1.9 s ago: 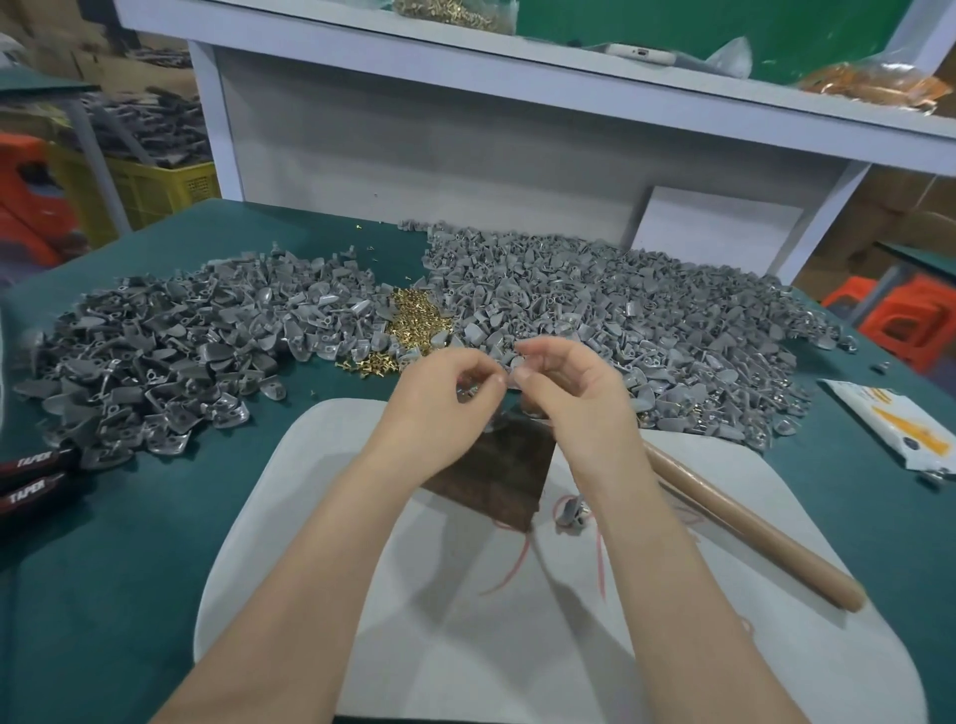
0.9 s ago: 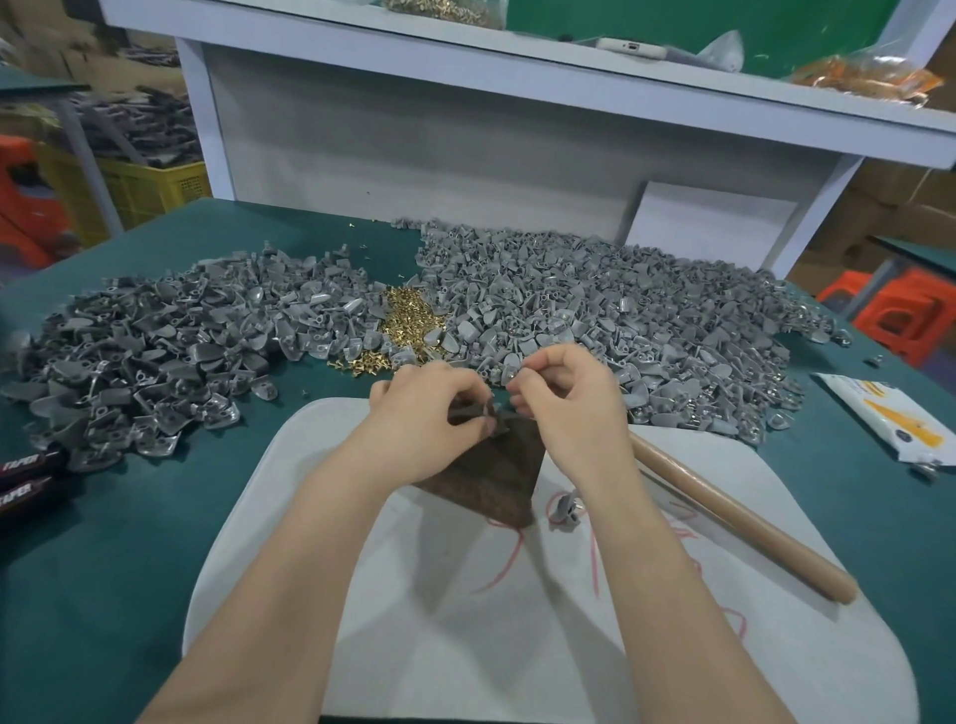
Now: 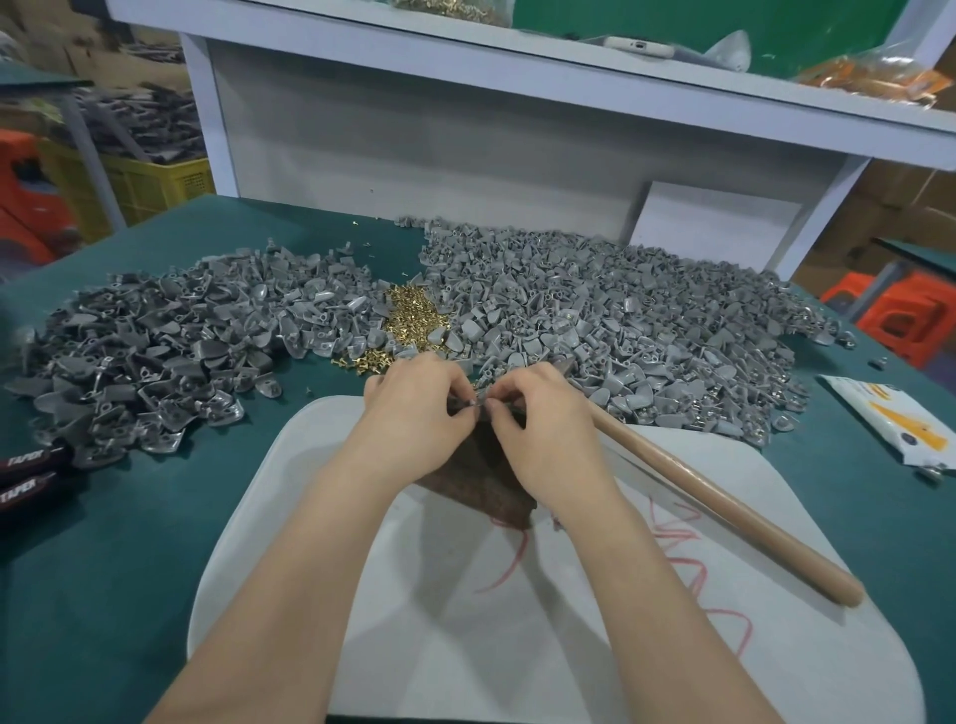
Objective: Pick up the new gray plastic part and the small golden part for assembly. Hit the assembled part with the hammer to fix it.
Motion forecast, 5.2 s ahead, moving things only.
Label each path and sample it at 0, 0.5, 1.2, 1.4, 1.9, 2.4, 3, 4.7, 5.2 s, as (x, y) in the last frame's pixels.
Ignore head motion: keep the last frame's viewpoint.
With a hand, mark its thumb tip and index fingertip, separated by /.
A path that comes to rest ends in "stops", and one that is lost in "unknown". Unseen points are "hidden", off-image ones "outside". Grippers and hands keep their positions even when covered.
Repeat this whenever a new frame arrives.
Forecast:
hammer with wooden handle: (698, 487) (698, 487) (698, 487) (698, 487) (699, 488) (685, 468) (712, 486) (675, 493) (675, 493)
left hand: (480, 400)/(478, 405) (479, 399)/(476, 408) (483, 401)/(475, 410) (479, 403)/(476, 411) (477, 405)/(469, 410) (472, 403)/(464, 417) (464, 401)/(461, 416) (325, 276)/(315, 240) (295, 287)/(282, 250)
right hand: (488, 397)/(484, 398) (487, 395)/(482, 400) (492, 388)/(479, 388) (539, 373)/(531, 359) (583, 398)/(593, 389) (557, 365)/(547, 314) (550, 391)/(535, 346) unknown

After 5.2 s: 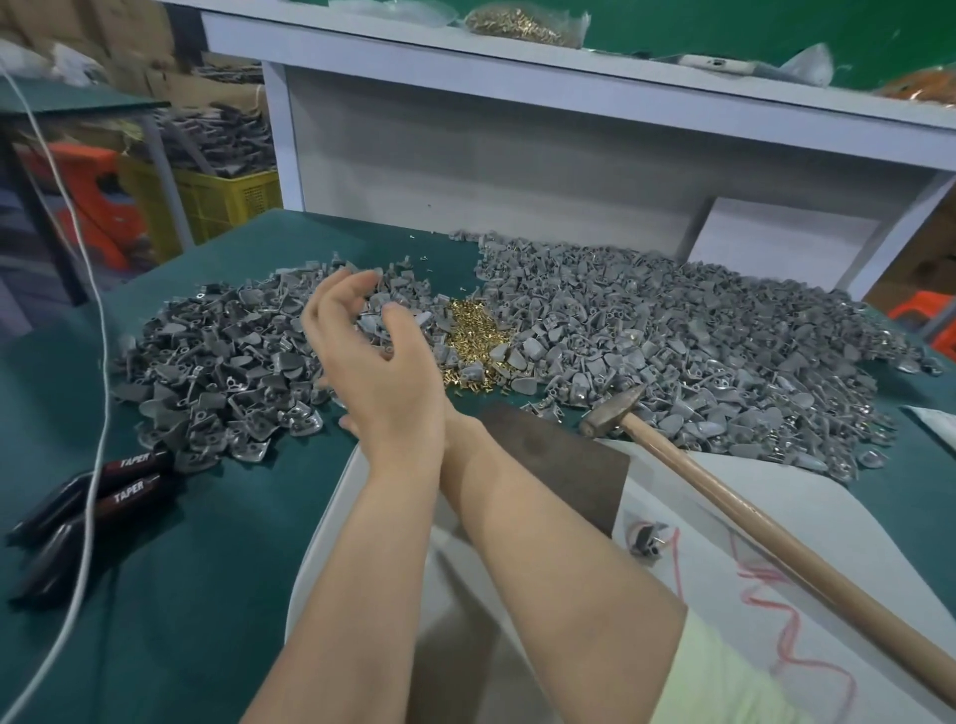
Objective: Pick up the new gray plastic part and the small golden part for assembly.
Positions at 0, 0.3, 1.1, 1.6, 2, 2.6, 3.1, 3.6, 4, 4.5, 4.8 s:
small gray plastic part: hidden hidden (431, 316) (463, 315) (483, 319) (569, 422) (576, 403) (567, 431) stops
left hand: (387, 309)/(379, 273) (386, 308)/(379, 274) (427, 327)/(431, 301) (453, 316)/(454, 314) (470, 313)/(471, 312) (573, 419)/(568, 410) (571, 392)/(577, 393) (565, 433)/(569, 430) stops

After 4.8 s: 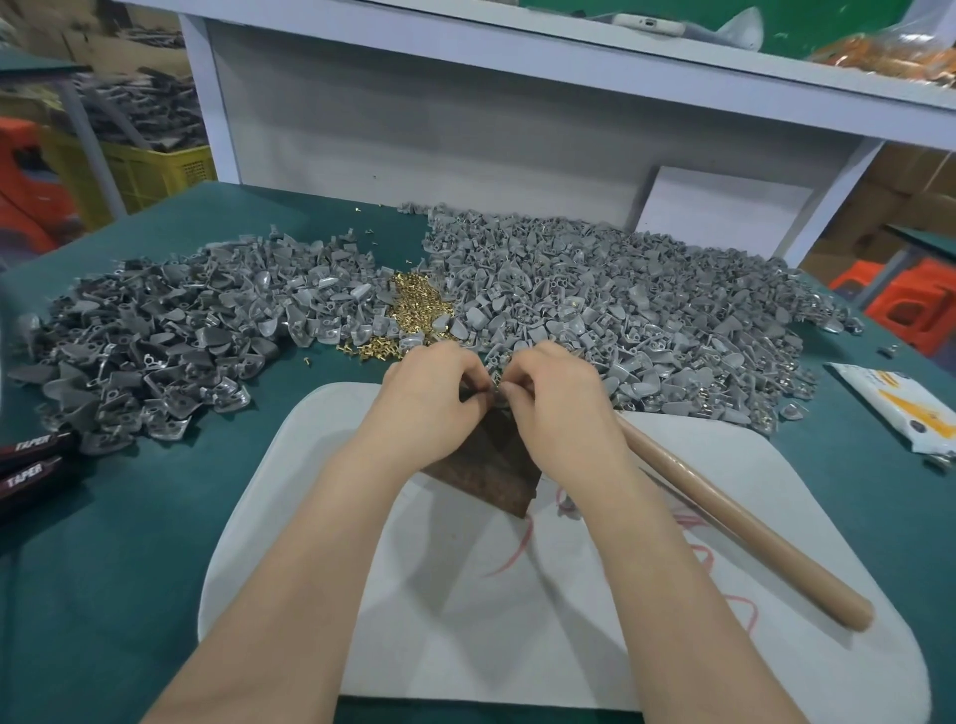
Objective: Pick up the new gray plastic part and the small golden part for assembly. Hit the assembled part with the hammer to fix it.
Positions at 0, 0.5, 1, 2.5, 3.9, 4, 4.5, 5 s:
hammer with wooden handle: (710, 499) (710, 499) (710, 499) (710, 499) (710, 499) (710, 499) (714, 498) (711, 434)
left hand: (499, 390)/(496, 397) (494, 393)/(493, 398) (494, 392)/(493, 397) (496, 390)/(495, 398) (489, 385)/(489, 397) (490, 387)/(491, 398) (487, 387)/(487, 395) (483, 392)/(473, 402)
right hand: (504, 379)/(503, 382) (506, 384)/(510, 393) (503, 383)/(503, 393) (510, 379)/(502, 382) (512, 378)/(503, 384) (511, 378)/(503, 384) (575, 396)/(601, 427) (595, 332)/(595, 283)

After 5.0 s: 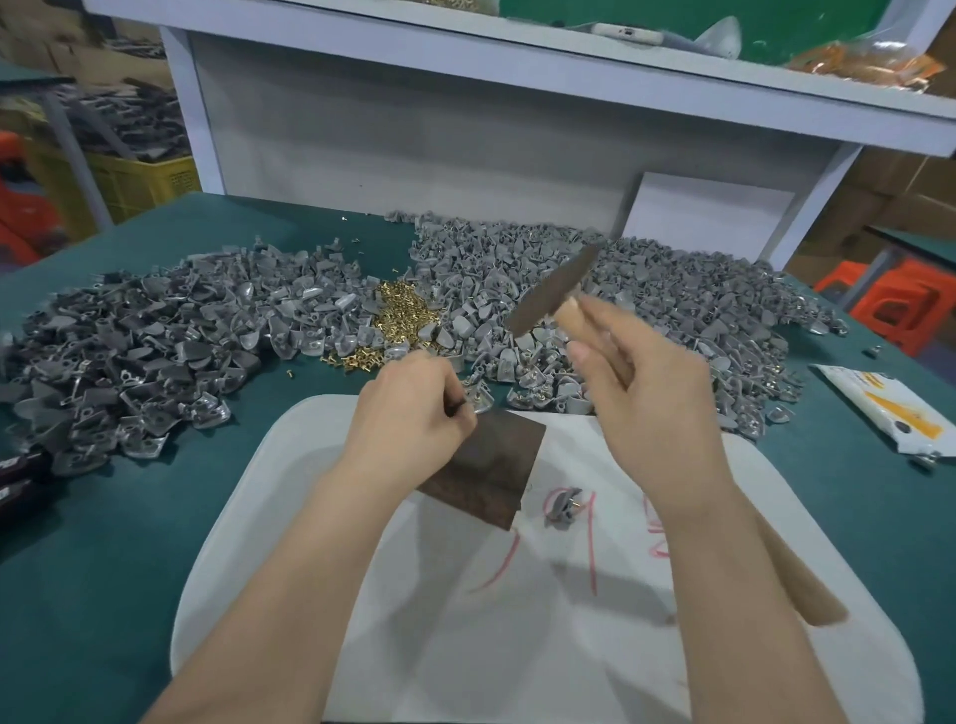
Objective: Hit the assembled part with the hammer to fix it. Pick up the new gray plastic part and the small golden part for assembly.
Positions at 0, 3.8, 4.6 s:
hammer with wooden handle: (690, 445) (671, 503) (671, 503)
small gray plastic part: hidden (397, 286) (493, 360)
left hand: (467, 402)/(458, 412) (377, 291)/(375, 281) (488, 360)/(487, 358)
right hand: (576, 341)/(576, 291) (419, 292)/(408, 279) (498, 364)/(491, 346)

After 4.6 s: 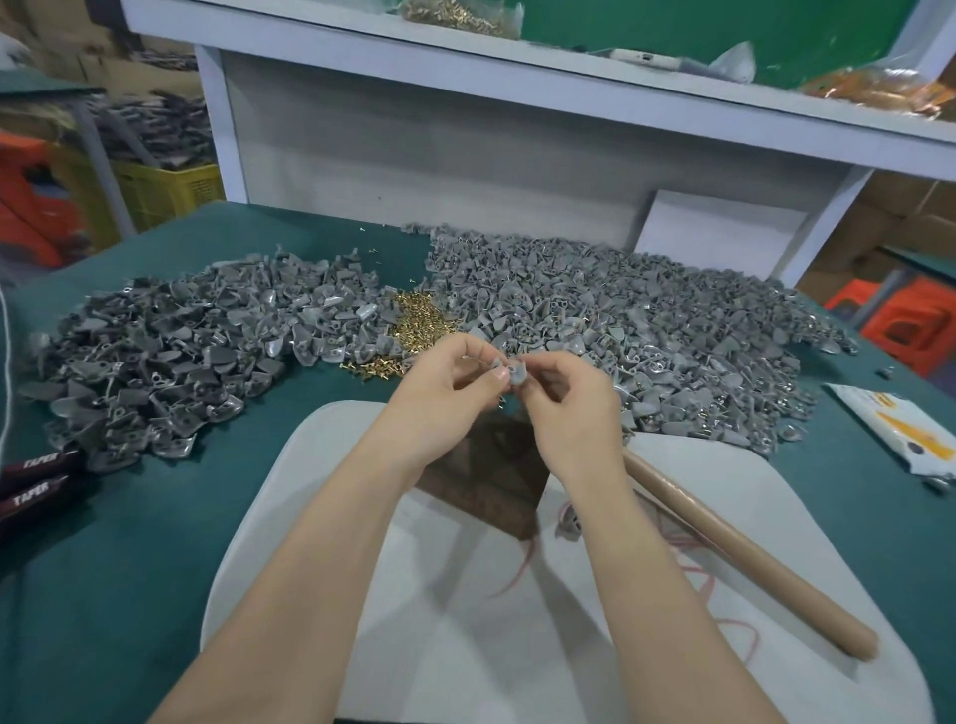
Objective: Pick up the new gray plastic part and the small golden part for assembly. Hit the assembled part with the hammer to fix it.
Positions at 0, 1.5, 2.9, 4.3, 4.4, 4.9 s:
hammer with wooden handle: (714, 527) (714, 527) (709, 523) (660, 513) (661, 513) (650, 507)
small gray plastic part: (512, 372) (487, 405) (489, 407) (490, 414) (492, 414) (499, 412)
left hand: (507, 371)/(507, 369) (485, 399)/(481, 405) (474, 403)/(469, 416) (472, 404)/(486, 405) (477, 406)/(487, 405) (493, 407)/(492, 412)
right hand: (516, 375)/(509, 357) (494, 396)/(490, 397) (574, 407)/(593, 405) (558, 393)/(535, 373) (557, 392)/(521, 391) (510, 408)/(497, 392)

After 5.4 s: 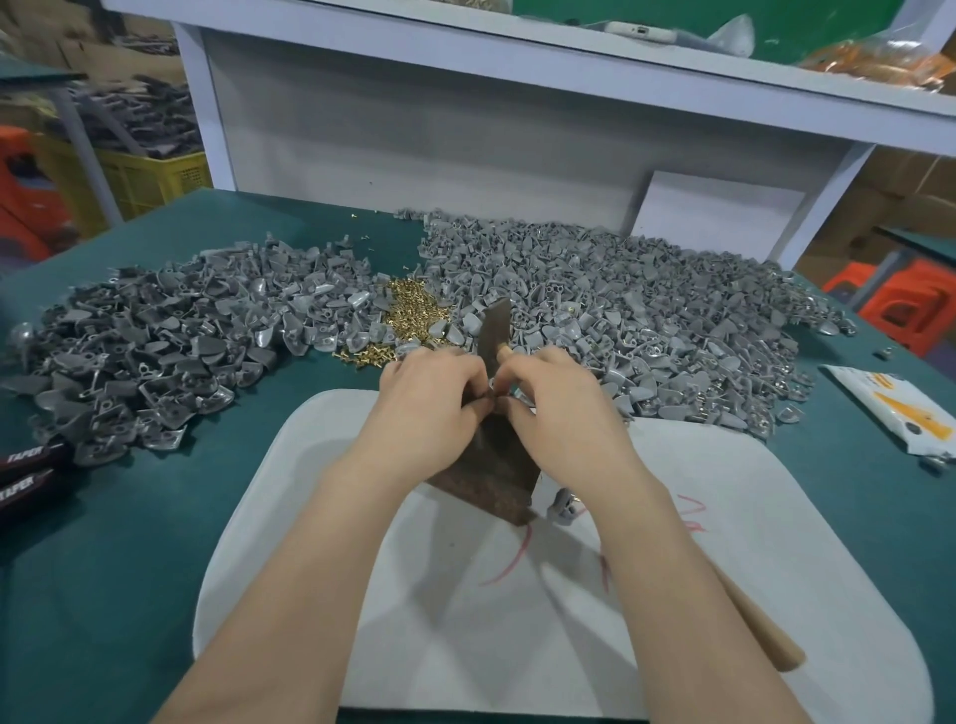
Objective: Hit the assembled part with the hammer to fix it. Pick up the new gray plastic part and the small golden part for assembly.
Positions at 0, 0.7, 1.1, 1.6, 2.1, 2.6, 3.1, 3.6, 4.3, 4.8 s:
hammer with wooden handle: (639, 497) (664, 507) (680, 503) (655, 493) stops
small gray plastic part: (494, 394) (485, 385) (483, 379) (559, 260) hidden hidden hidden hidden hidden hidden
small gray plastic part: hidden hidden hidden hidden hidden (458, 311) (491, 336) (353, 284) (365, 290) (486, 391)
left hand: (495, 392)/(483, 398) (473, 378)/(466, 386) (470, 368)/(468, 375) (440, 326)/(438, 305) (313, 328)/(301, 297) (417, 310)/(410, 264) (489, 339)/(491, 322) (341, 289)/(345, 281) (362, 296)/(358, 283) (483, 375)/(490, 380)
right hand: (500, 395)/(489, 386) (544, 369)/(523, 344) (562, 375)/(572, 380) (533, 268)/(540, 231) (419, 346)/(407, 339) (471, 307)/(460, 294) (505, 330)/(502, 315) (433, 357)/(432, 352) (424, 350)/(432, 349) (515, 344)/(510, 343)

